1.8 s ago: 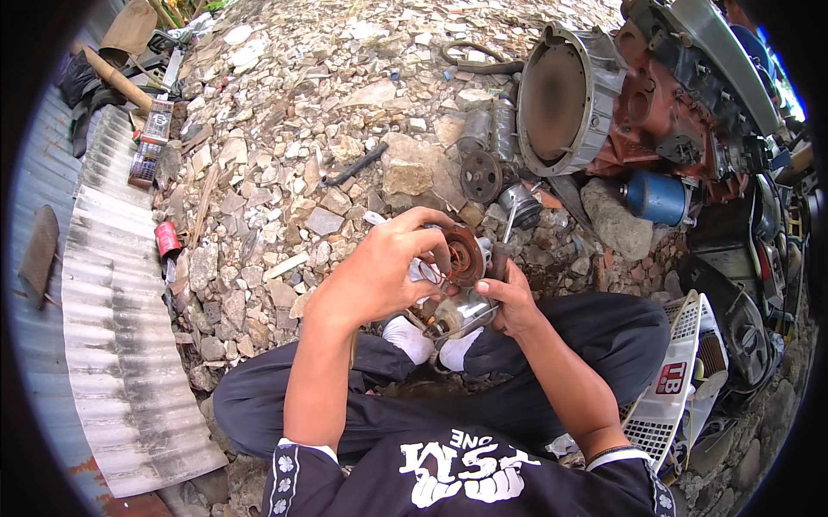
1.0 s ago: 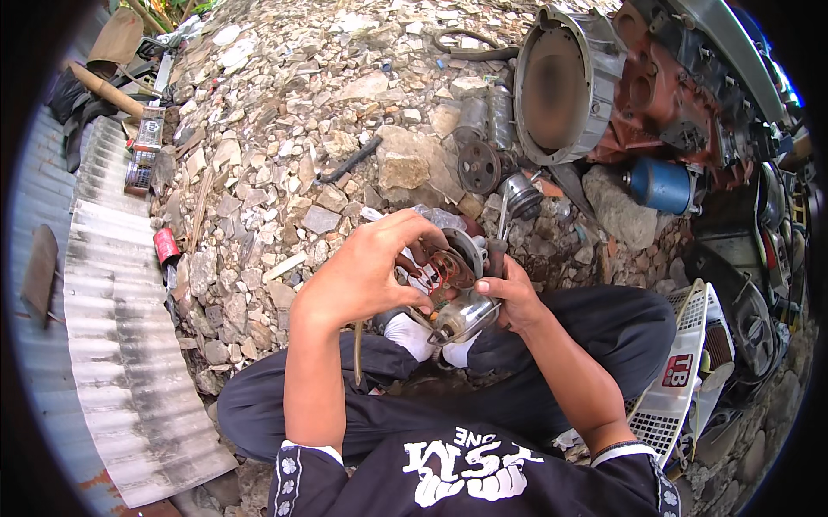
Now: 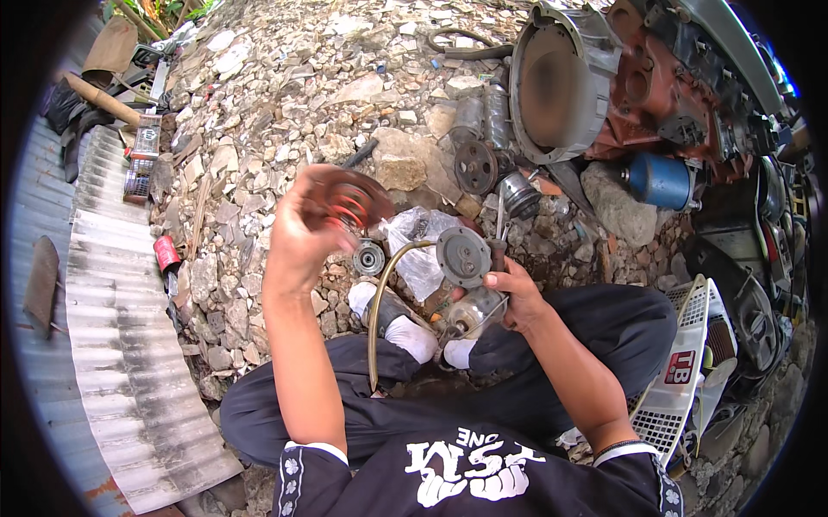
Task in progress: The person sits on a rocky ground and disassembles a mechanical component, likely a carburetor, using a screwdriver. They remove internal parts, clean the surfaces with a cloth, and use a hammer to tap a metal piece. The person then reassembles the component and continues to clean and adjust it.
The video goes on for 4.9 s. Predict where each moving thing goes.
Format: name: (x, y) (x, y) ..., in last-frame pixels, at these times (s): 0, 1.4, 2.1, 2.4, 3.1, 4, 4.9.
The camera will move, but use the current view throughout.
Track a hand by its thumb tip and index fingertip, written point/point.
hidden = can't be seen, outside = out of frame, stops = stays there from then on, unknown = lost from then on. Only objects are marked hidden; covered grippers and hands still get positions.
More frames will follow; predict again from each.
metal fuel pump body with glass bowl and hose: (466, 274) (483, 259) (430, 269) (391, 276) (332, 358) (337, 271) (427, 258)
reddish-brown diaphragm with spring: (347, 202) (421, 234) stops
dark-handled screwdriver: (498, 248) (508, 220) (475, 246) (633, 243) (485, 250) stops
left hand: (363, 235)/(349, 178) (433, 230)/(413, 214) (397, 259)/(408, 240) (343, 264)/(381, 241) (321, 342)/(329, 322) (333, 256)/(351, 251) (427, 249)/(439, 251)
right hand: (489, 277)/(463, 254) (502, 259)/(476, 245) (459, 253)/(460, 256) (617, 258)/(634, 233) (508, 275)/(505, 259) (545, 245)/(546, 235) (571, 334)/(574, 314)

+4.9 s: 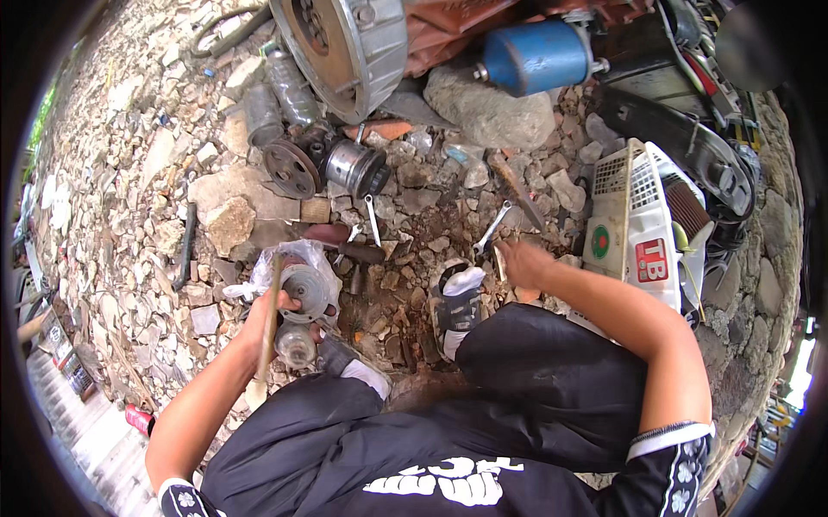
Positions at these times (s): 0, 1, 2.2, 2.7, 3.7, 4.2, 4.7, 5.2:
metal fuel pump body with glass bowl and hose: (301, 310) (322, 313) (344, 312) (347, 307) (360, 299) (350, 315) (350, 325) (341, 298)
wooden-handled wire brush: (515, 190) (503, 199) (358, 291) (356, 284) (392, 255) (368, 274) (367, 305) (390, 306)
left hand: (293, 307)/(311, 288) (279, 264)/(346, 275) (295, 245)/(351, 256) (271, 245)/(352, 252) (288, 237)/(368, 251) (281, 252)/(359, 257) (277, 253)/(351, 249) (283, 244)/(347, 241)
right hand: (508, 264)/(501, 238) (531, 238)/(527, 211) (428, 310)/(376, 282) (414, 302)/(369, 278) (440, 292)/(403, 259) (423, 309)/(381, 281) (429, 315)/(384, 310) (449, 310)/(416, 288)

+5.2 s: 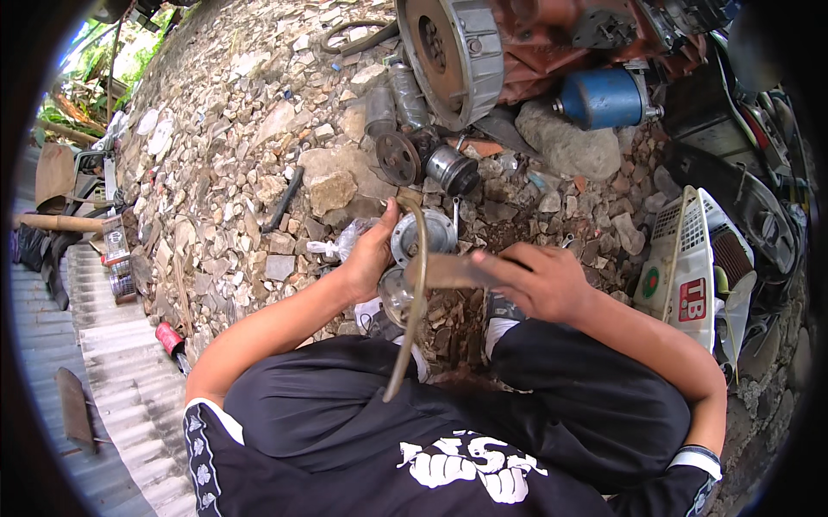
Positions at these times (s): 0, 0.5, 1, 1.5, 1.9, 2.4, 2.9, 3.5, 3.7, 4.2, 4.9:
metal fuel pump body with glass bowl and hose: (414, 256) (424, 263) (424, 276) (431, 247) (437, 261) (432, 262) (432, 257) (426, 230) (423, 228) (379, 257) (406, 263)
wooden-handled wire brush: (453, 271) (448, 226) (448, 248) (519, 220) (446, 214) (453, 244) (447, 239) (493, 235) (516, 201) (521, 266) (402, 210)
left hand: (382, 195)/(430, 215) (393, 188)/(441, 218) (381, 196)/(436, 220) (403, 194)/(450, 193) (421, 204)/(453, 209) (419, 203)/(448, 221) (416, 196)/(451, 221) (408, 189)/(442, 204) (400, 192)/(432, 208) (356, 209)/(402, 223) (393, 228)/(422, 243)
right hand: (501, 287)/(479, 249) (488, 270)/(467, 231) (492, 279)/(467, 243) (529, 259)/(534, 210) (492, 267)/(475, 223) (495, 275)/(477, 233) (494, 272)/(474, 229) (524, 267)/(512, 224) (537, 243)/(533, 197) (545, 294)/(535, 250) (445, 255)/(413, 220)

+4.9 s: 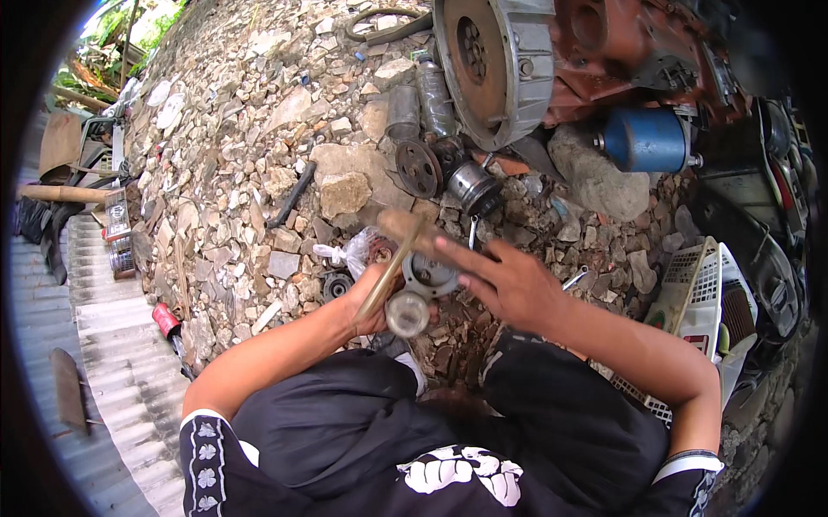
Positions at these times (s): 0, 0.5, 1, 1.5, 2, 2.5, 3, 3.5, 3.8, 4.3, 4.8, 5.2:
metal fuel pump body with glass bowl and hose: (420, 287) (368, 289) (441, 371) (449, 363) (452, 356) (443, 350) (456, 349) (467, 364) (468, 365) (465, 360) (447, 352) (451, 366)
wooden-handled wire brush: (424, 238) (427, 266) (439, 363) (443, 344) (437, 330) (452, 326) (452, 324) (445, 324) (446, 333) (446, 327) (471, 317) (447, 359)
left hand: (411, 250)/(439, 267) (344, 252)/(382, 242) (394, 343)/(406, 317) (424, 335)/(442, 317) (429, 335)/(440, 314) (426, 333)/(445, 313) (436, 332)/(451, 316) (451, 340)/(475, 335) (441, 335)/(473, 335) (439, 335)/(469, 332) (421, 337)/(431, 311) (418, 339)/(431, 318)
right hand: (463, 290)/(435, 252) (485, 321)/(459, 260) (495, 376)/(459, 358) (498, 360)/(468, 335) (490, 357)/(457, 332) (503, 348)/(467, 326) (496, 355)/(465, 329) (496, 356)/(460, 339) (494, 358)/(459, 344) (493, 351)/(459, 335) (511, 348)/(481, 328) (501, 366)/(466, 356)

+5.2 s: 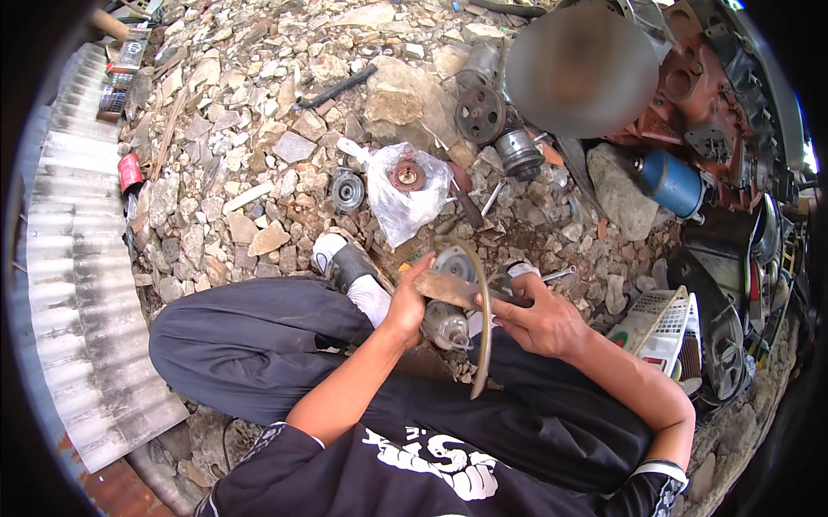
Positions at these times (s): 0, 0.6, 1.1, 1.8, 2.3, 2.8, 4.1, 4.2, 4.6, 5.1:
metal fuel pump body with glass bowl and hose: (449, 305) (445, 289) (449, 299) (445, 300) (387, 229) (398, 239) (464, 297) (457, 301) stops
wooden-handled wire brush: (459, 291) (479, 253) (471, 269) (460, 279) (552, 241) (524, 204) (512, 227) stops
small reddish piece of abrasive cloth: (461, 178) (461, 178) (461, 178) (461, 178) (461, 178) (461, 178) (528, 274) (493, 293) (463, 301) (463, 299)
left hand: (428, 265)/(443, 251) (436, 263)/(455, 245) (434, 262)/(452, 250) (426, 258)/(442, 246) (361, 220)/(392, 213) (362, 217)/(403, 218) (455, 262)/(459, 247) (455, 261)/(459, 246) (453, 271)/(447, 260) (452, 260)/(459, 260)
right hand: (507, 315)/(486, 291) (518, 301)/(499, 269) (506, 306)/(490, 274) (499, 313)/(481, 283) (566, 274)/(568, 243) (512, 233)/(507, 211) (496, 324)/(479, 295) (494, 318)/(474, 291) (475, 312)/(468, 298) (479, 305)/(464, 292)

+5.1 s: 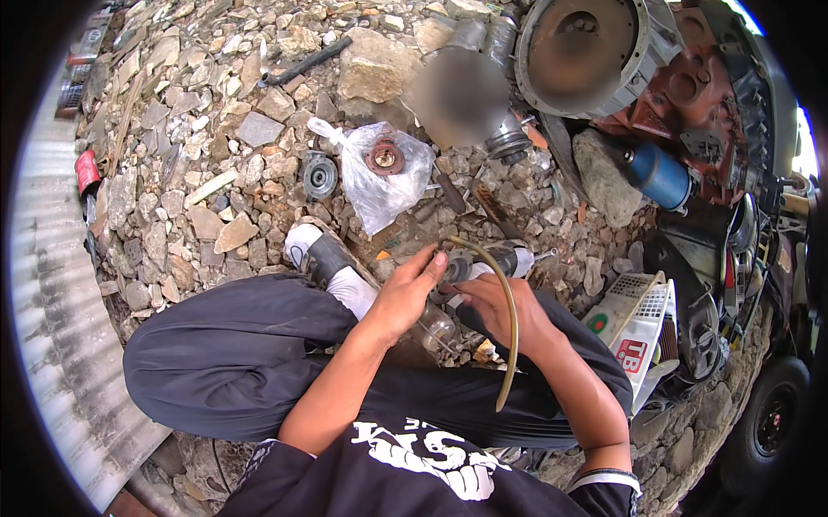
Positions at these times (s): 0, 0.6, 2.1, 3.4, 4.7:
small reddish piece of abrasive cloth: (452, 292) (449, 293) (461, 272) (442, 267) (438, 281)
left hand: (441, 253)/(444, 249) (439, 255)/(448, 255) (429, 248)/(448, 264) (422, 250)/(448, 261) (430, 254)/(450, 264)
right hand: (469, 299)/(453, 286) (460, 304)/(446, 297) (475, 298)/(454, 272) (465, 297)/(447, 265) (465, 298)/(446, 267)

